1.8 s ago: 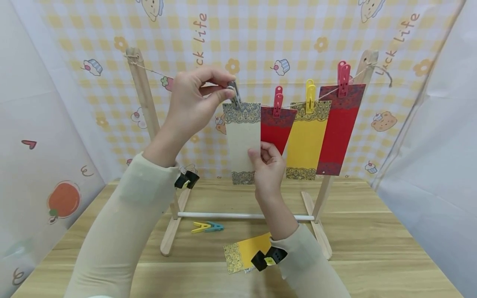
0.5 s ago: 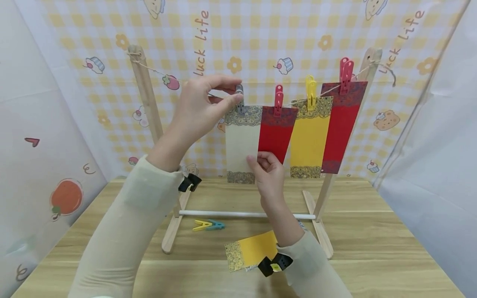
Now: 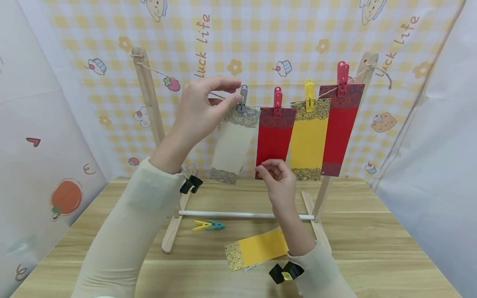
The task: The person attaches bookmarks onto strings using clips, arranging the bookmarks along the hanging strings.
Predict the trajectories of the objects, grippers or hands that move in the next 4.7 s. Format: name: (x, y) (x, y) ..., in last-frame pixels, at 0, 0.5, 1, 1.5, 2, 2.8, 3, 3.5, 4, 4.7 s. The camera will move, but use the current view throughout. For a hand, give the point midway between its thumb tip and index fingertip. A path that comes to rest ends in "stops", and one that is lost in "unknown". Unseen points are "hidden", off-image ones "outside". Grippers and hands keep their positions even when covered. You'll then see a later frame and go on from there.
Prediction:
left hand: (239, 90) (222, 107) (208, 141) (196, 166) (192, 184) (194, 201) (195, 207) (197, 218) (197, 225) (194, 229)
right hand: (257, 167) (268, 180) (274, 191) (266, 204) (258, 218) (256, 236) (259, 238) (262, 243) (268, 247) (269, 250)

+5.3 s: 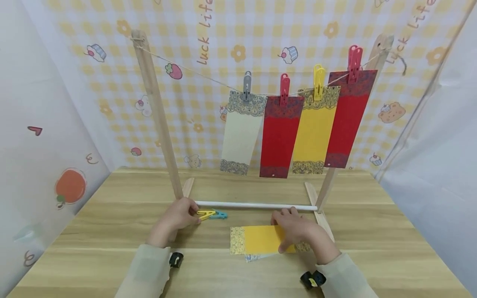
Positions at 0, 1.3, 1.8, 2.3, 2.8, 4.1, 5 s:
yellow bookmark with patterned ends: (269, 239) (267, 238) (264, 237) (261, 236) (256, 237) (243, 210) (228, 175)
yellow clothespin: (206, 214) (206, 204) (207, 202) (207, 196) (205, 190) (199, 175) (176, 131)
left hand: (196, 220) (199, 203) (202, 200) (201, 194) (197, 188) (192, 174) (169, 128)
right hand: (273, 242) (272, 236) (273, 234) (269, 234) (263, 236) (255, 216) (241, 186)

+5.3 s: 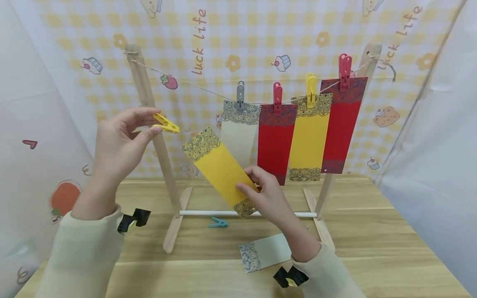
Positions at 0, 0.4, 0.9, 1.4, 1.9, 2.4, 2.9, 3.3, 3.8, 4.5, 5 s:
yellow bookmark with patterned ends: (223, 171) (219, 158) (218, 151) (217, 147) (217, 142) (217, 139) (214, 139) (211, 142) (214, 144) (211, 141) (211, 141)
yellow clothespin: (166, 123) (167, 108) (171, 91) (184, 82) (195, 80) (197, 84) (198, 91) (200, 93) (204, 93) (208, 91) (208, 91)
left hand: (158, 120) (158, 103) (162, 86) (177, 76) (190, 72) (190, 75) (195, 78) (199, 81) (204, 79) (201, 78) (179, 110)
right hand: (234, 183) (228, 171) (226, 163) (225, 159) (223, 154) (222, 150) (219, 151) (214, 154) (222, 159) (243, 175) (270, 192)

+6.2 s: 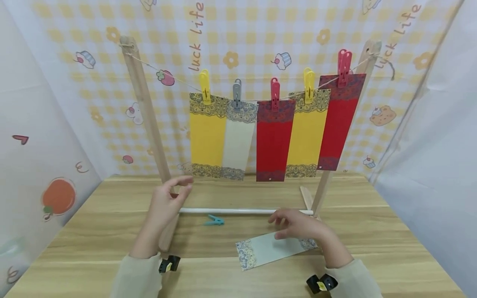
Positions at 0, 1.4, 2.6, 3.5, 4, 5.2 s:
pale blue bookmark with patterned ends: (276, 248) (275, 248) (278, 248) (279, 248) (275, 248) (263, 246)
teal clothespin: (215, 220) (215, 222) (214, 225) (207, 219) (210, 216) (206, 211)
left hand: (189, 184) (208, 226) (206, 234) (197, 223) (204, 218) (202, 211)
right hand: (269, 232) (281, 248) (282, 250) (280, 243) (276, 243) (270, 239)

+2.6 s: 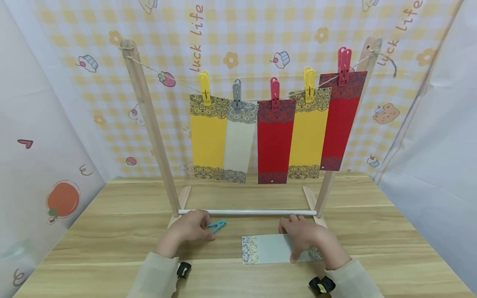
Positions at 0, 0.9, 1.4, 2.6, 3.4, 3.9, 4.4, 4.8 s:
pale blue bookmark with patterned ends: (281, 248) (282, 248) (278, 249) (266, 247) (250, 250) (235, 234) (225, 208) (212, 193)
teal clothespin: (216, 226) (209, 220) (212, 217) (207, 212) (200, 202) (182, 196) (163, 177) (145, 148)
left hand: (208, 235) (200, 224) (206, 219) (204, 213) (196, 203) (177, 194) (156, 173) (137, 144)
right hand: (285, 251) (283, 244) (279, 243) (272, 240) (262, 246) (249, 234) (238, 213) (224, 200)

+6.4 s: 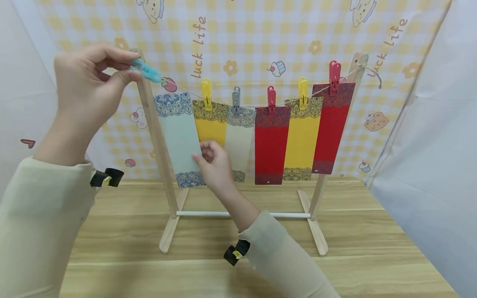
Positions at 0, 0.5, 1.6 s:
pale blue bookmark with patterned ends: (181, 140) (185, 128) (186, 135)
teal clothespin: (147, 70) (152, 68) (158, 85)
left hand: (135, 63) (143, 58) (150, 72)
right hand: (190, 151) (195, 140) (196, 142)

